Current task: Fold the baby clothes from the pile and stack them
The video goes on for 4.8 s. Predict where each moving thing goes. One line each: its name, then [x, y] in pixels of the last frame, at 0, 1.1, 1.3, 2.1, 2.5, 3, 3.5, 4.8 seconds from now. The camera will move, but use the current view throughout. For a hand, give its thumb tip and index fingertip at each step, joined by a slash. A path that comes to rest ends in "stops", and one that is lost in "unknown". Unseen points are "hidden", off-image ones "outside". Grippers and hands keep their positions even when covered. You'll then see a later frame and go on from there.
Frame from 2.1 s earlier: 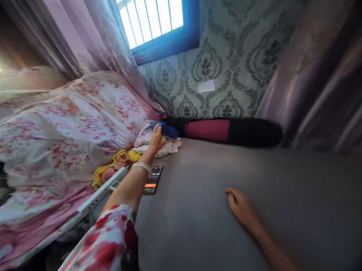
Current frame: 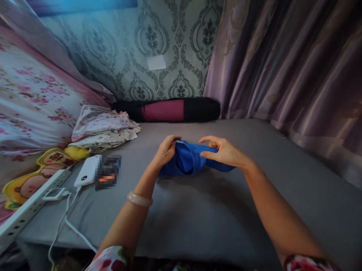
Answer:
blue Pepsi baby T-shirt: [190, 158] [190, 163] [191, 164] [188, 163] [190, 163] [192, 160] [198, 151] [206, 106]
left hand: [175, 142]/[182, 138] [196, 149]/[199, 150] [195, 148]/[197, 151] [166, 157]/[168, 154] [166, 168]/[163, 161] [162, 156]/[167, 153] [175, 136]/[174, 131] [169, 57]/[166, 57]
right hand: [202, 154]/[199, 145] [199, 155]/[196, 151] [197, 151]/[196, 150] [206, 148]/[205, 150] [205, 148]/[204, 149] [208, 146]/[208, 148] [224, 130]/[222, 134] [246, 51]/[245, 58]

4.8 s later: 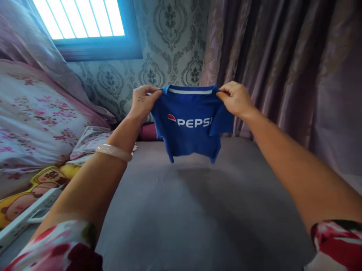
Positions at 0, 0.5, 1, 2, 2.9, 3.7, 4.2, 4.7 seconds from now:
blue Pepsi baby T-shirt: [191, 126] [182, 130] [187, 142] [183, 142] [190, 196] [188, 194] [187, 190] [187, 190]
left hand: [164, 95]/[161, 95] [157, 92]/[156, 97] [166, 103]/[163, 107] [152, 104]/[152, 106] [170, 150]/[170, 150] [168, 151]/[170, 150] [170, 153]/[170, 152] [175, 151]/[174, 152]
right hand: [214, 93]/[215, 96] [214, 97]/[215, 103] [209, 104]/[211, 109] [213, 101]/[209, 103] [202, 147]/[201, 148] [197, 152]/[197, 152] [196, 150]/[196, 151] [193, 149]/[193, 151]

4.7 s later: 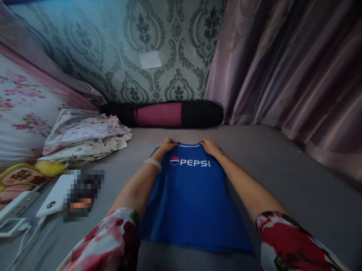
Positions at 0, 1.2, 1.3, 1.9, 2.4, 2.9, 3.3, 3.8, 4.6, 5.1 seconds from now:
blue Pepsi baby T-shirt: [191, 193] [191, 188] [191, 187] [191, 186] [190, 183] [189, 182] [190, 186] [191, 190] [189, 191] [189, 193]
left hand: [178, 143]/[176, 144] [160, 146]/[154, 147] [161, 145]/[154, 146] [151, 149]/[147, 150] [153, 148]/[153, 148] [146, 155]/[142, 156] [143, 206]/[140, 199] [140, 232]/[144, 208] [129, 226]/[143, 211] [131, 233]/[142, 227]
right hand: [201, 142]/[201, 143] [219, 149]/[222, 149] [218, 148]/[222, 148] [229, 152]/[229, 151] [231, 150]/[229, 150] [236, 155]/[239, 154] [240, 212]/[237, 206] [244, 241]/[232, 223] [247, 239]/[229, 223] [252, 243]/[243, 247]

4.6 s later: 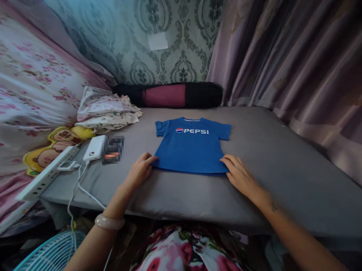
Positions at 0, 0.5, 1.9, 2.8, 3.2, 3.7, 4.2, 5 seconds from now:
left hand: [149, 166]/[158, 159] [152, 168]/[159, 167] [180, 136]/[181, 132] [187, 145]/[181, 138] [189, 147]/[184, 140] [189, 147]/[184, 140] [189, 147]/[183, 140] [181, 145]/[174, 140]
right hand: [230, 171]/[219, 164] [233, 174]/[227, 177] [190, 144]/[190, 139] [194, 137]/[198, 131] [195, 126]/[200, 122] [195, 123]/[200, 120] [203, 125]/[207, 122] [177, 130]/[178, 125]

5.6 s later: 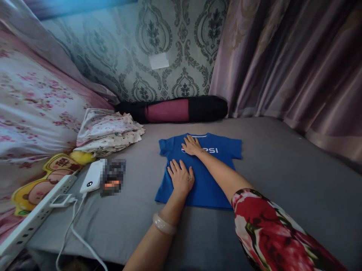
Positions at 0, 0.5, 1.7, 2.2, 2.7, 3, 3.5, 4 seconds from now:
left hand: [190, 168]/[180, 161] [190, 168]/[183, 160] [245, 153]/[237, 148] [237, 146]/[237, 145] [225, 134]/[224, 135] [210, 139]/[209, 138] [211, 145]/[209, 138] [209, 148]/[211, 139]
right hand: [183, 144]/[185, 138] [207, 180]/[205, 168] [245, 191]/[245, 194] [241, 198]/[238, 186] [241, 198]/[238, 184] [239, 206]/[229, 192] [238, 197]/[230, 197] [216, 159]/[218, 151]

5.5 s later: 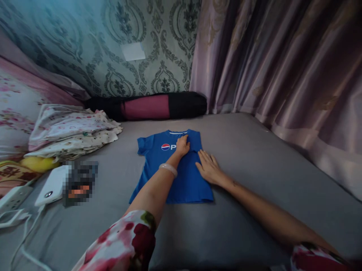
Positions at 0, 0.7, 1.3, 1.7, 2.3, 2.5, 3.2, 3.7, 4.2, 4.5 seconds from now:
right hand: [196, 163]/[198, 153] [192, 183]/[195, 167] [198, 158]/[194, 155] [199, 139]/[198, 136] [199, 138]/[196, 133] [200, 137]/[195, 133] [196, 133]/[194, 130] [190, 136]/[193, 131] [184, 135]/[188, 130] [182, 136]/[187, 132]

